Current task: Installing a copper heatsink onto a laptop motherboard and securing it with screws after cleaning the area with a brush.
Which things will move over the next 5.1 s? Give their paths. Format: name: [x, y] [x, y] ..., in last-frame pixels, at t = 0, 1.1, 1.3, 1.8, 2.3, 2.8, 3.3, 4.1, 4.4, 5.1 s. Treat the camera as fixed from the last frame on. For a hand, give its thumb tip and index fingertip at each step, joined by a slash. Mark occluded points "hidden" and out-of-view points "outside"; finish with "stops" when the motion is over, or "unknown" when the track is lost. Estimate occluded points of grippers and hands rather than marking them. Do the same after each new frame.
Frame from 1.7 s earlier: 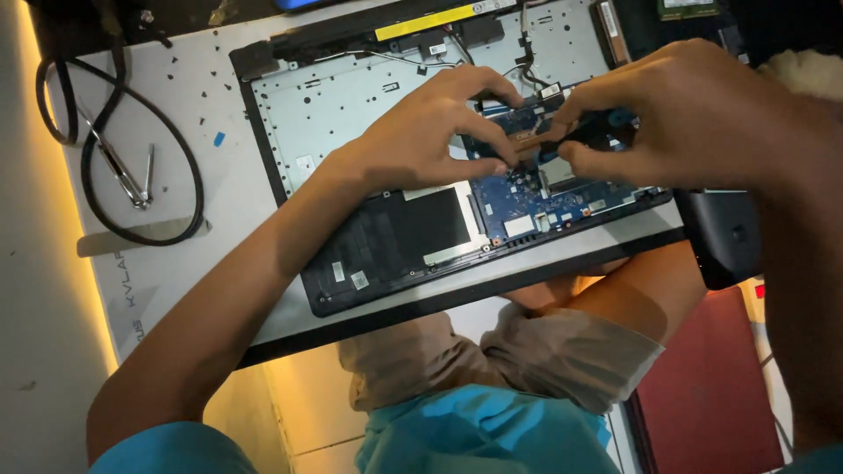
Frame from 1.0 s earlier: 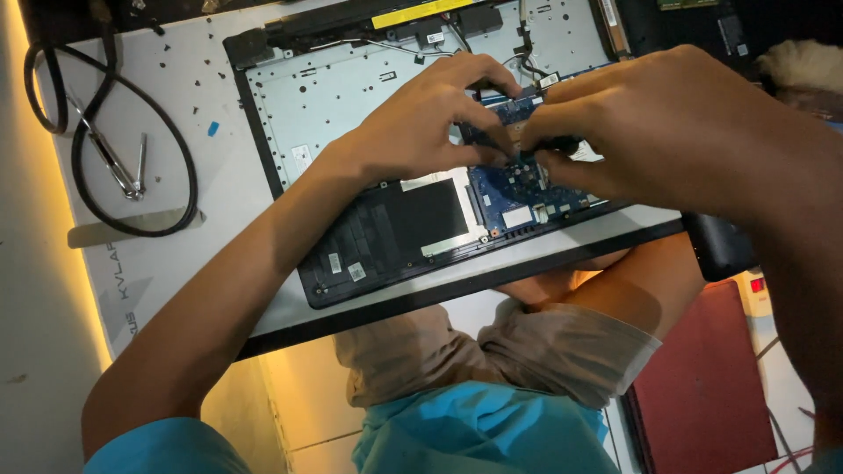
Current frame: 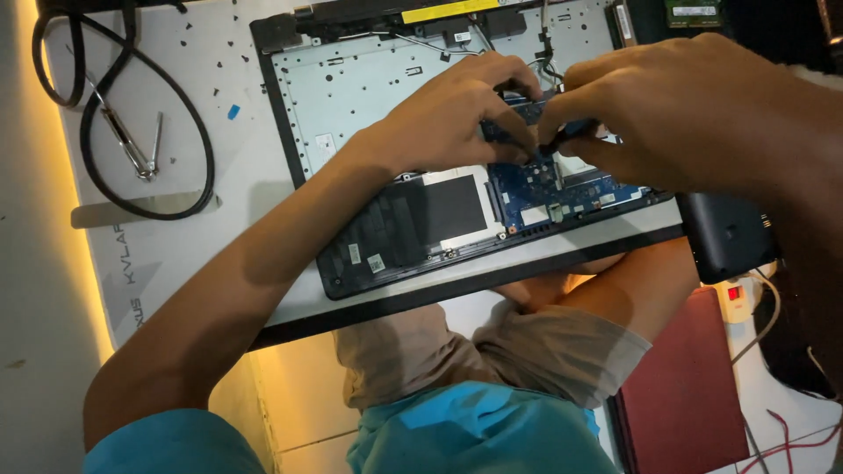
black and blue screwdriver: [572, 130] [585, 112] [596, 112] [592, 122] [577, 134] [563, 134] [566, 127] [577, 126] [599, 120] [597, 137]
right hand: [598, 139]/[569, 133] [561, 105]/[606, 95] [580, 110]/[614, 94] [583, 118]/[609, 111] [570, 138]/[580, 117] [578, 133]/[571, 114] [563, 128]/[576, 110] [563, 138]/[591, 127] [594, 129]/[600, 100] [604, 135]/[600, 119]

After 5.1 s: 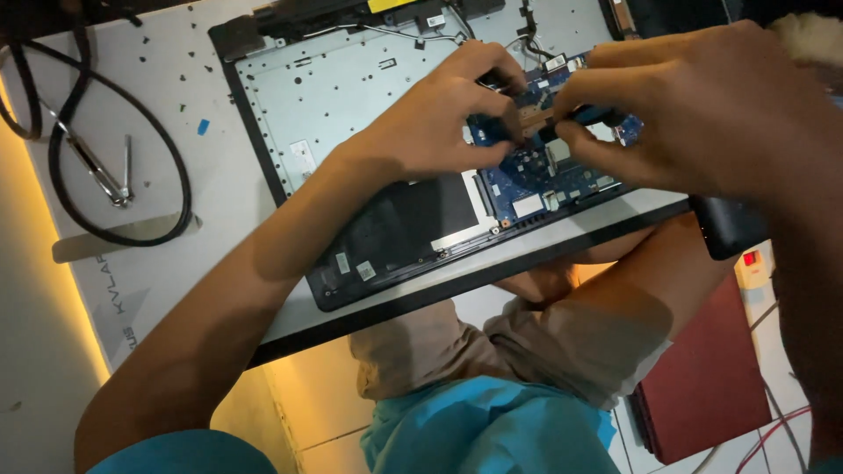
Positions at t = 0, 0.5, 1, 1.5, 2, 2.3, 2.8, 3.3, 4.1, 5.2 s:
black and blue screwdriver: [585, 118] [551, 130] [543, 127] [547, 118] [550, 109] [539, 116] [547, 112] [545, 117] [551, 107] [559, 111]
left hand: [503, 151]/[509, 143] [508, 154]/[509, 142] [515, 161]/[519, 138] [527, 162]/[528, 128] [523, 155]/[524, 128] [525, 157]/[521, 137] [522, 153]/[526, 127] [527, 155]/[526, 135] [525, 152]/[522, 138] [503, 127]/[522, 126]
right hand: [592, 116]/[586, 99] [579, 133]/[566, 118] [555, 129]/[575, 81] [535, 109]/[587, 100] [548, 94]/[614, 79] [530, 118]/[569, 81] [537, 108]/[596, 77] [535, 118]/[584, 85] [649, 95]/[680, 70] [553, 111]/[604, 99]

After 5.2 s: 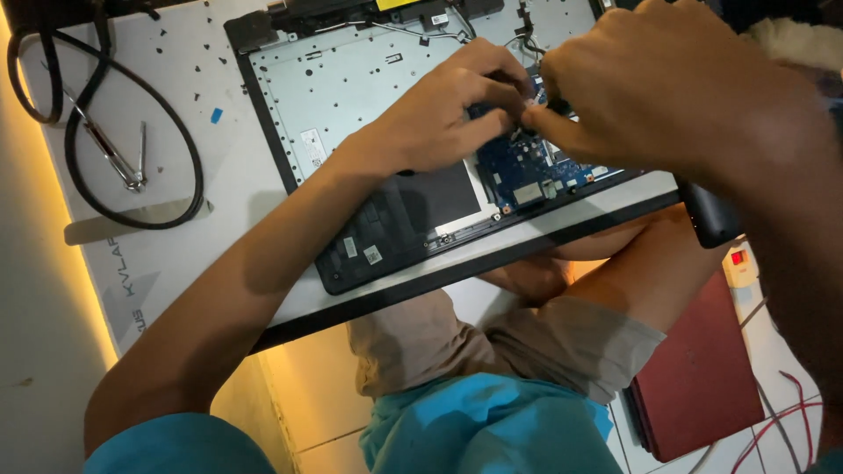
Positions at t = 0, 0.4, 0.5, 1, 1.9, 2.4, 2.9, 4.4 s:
black and blue screwdriver: [556, 105] [547, 105] [544, 106] [556, 110] [559, 107] [553, 112] [554, 108] [652, 57]
left hand: [503, 120]/[521, 120] [508, 132]/[526, 83] [503, 132]/[524, 89] [498, 130]/[508, 140] [495, 133]/[507, 138] [491, 133]/[505, 136] [492, 132]/[507, 134] [510, 121]/[540, 78]
right hand: [550, 105]/[598, 93] [545, 107]/[578, 107] [557, 112]/[569, 103] [553, 117]/[588, 106] [560, 114]/[583, 98] [549, 117]/[577, 99] [548, 115]/[571, 93] [626, 79]/[625, 53]

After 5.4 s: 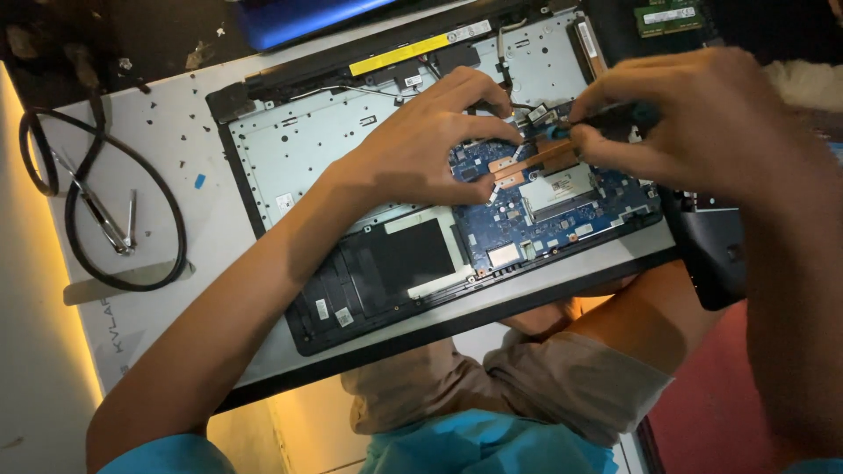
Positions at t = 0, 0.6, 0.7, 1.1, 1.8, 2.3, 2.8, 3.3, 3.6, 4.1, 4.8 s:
black and blue screwdriver: [606, 121] [589, 86] [591, 92] [583, 96] [582, 108] [587, 105] [578, 105] [575, 106] [583, 105] [579, 113] [599, 107]
left hand: [483, 188]/[511, 144] [554, 142]/[535, 108] [550, 139]/[539, 114] [545, 144]/[537, 131] [544, 143]/[550, 127] [546, 136]/[558, 123] [541, 140]/[552, 125] [546, 144]/[554, 126] [536, 131]/[554, 117] [518, 134]/[515, 141] [521, 134]/[522, 141]
right hand: [597, 138]/[595, 109] [565, 83]/[590, 51] [584, 85]/[586, 47] [565, 86]/[609, 68] [563, 112]/[603, 66] [576, 115]/[603, 59] [559, 118]/[606, 63] [568, 122]/[604, 80] [579, 133]/[600, 91] [585, 134]/[600, 94] [584, 125]/[605, 91]

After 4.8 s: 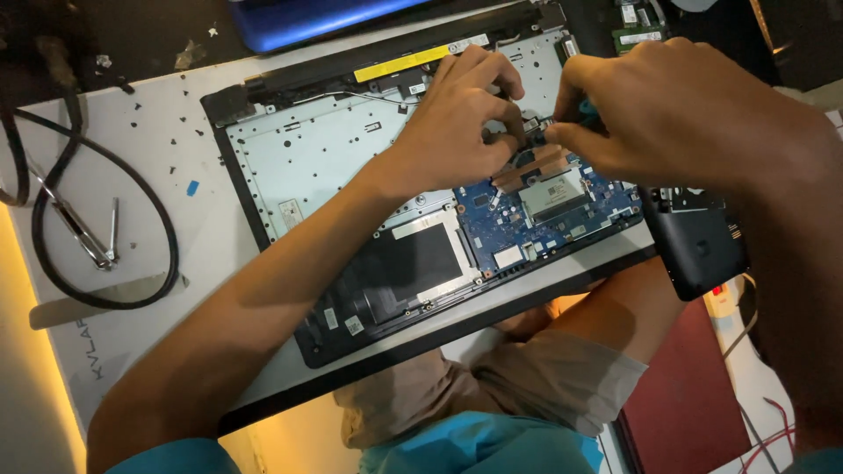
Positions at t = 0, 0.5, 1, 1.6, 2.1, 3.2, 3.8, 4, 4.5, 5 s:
black and blue screwdriver: [585, 113] [584, 115] [573, 110] [564, 108] [581, 99] [658, 124] [647, 123] [645, 126] [645, 133] [650, 132]
left hand: [510, 139]/[510, 146] [510, 138]/[514, 144] [511, 140]/[515, 143] [509, 139]/[516, 140] [512, 138]/[511, 143] [539, 181]/[556, 153] stops
right hand: [572, 130]/[589, 98] [567, 122]/[590, 95] [561, 128]/[582, 93] [553, 129]/[566, 91] [570, 124]/[575, 85] [638, 141]/[644, 107] [627, 146]/[636, 104] [627, 145]/[631, 109] [626, 147]/[633, 120] [632, 148]/[636, 124]

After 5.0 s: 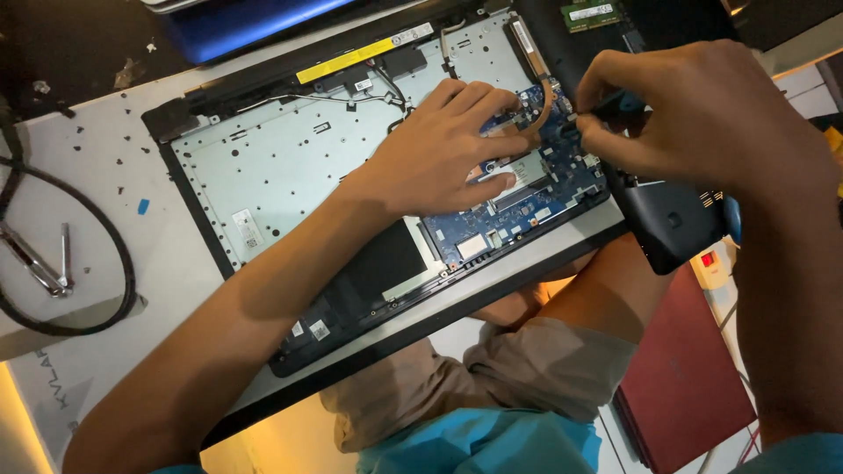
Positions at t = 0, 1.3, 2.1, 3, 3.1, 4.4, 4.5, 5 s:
black and blue screwdriver: [616, 109] [586, 113] [584, 100] [593, 97] [598, 97] [594, 96] [588, 100] [595, 97]
left hand: [508, 173]/[524, 138] [562, 147]/[556, 132] [561, 140]/[559, 129] [557, 139]/[563, 128] [557, 136]/[559, 136] [540, 132]/[557, 122] [541, 131]/[559, 121] [532, 129]/[555, 117]
right hand: [601, 128]/[602, 103] [581, 116]/[607, 90] [576, 110]/[607, 69] [587, 119]/[610, 75] [591, 111]/[622, 79] [575, 111]/[614, 85] [590, 124]/[608, 83] [583, 110]/[616, 83]

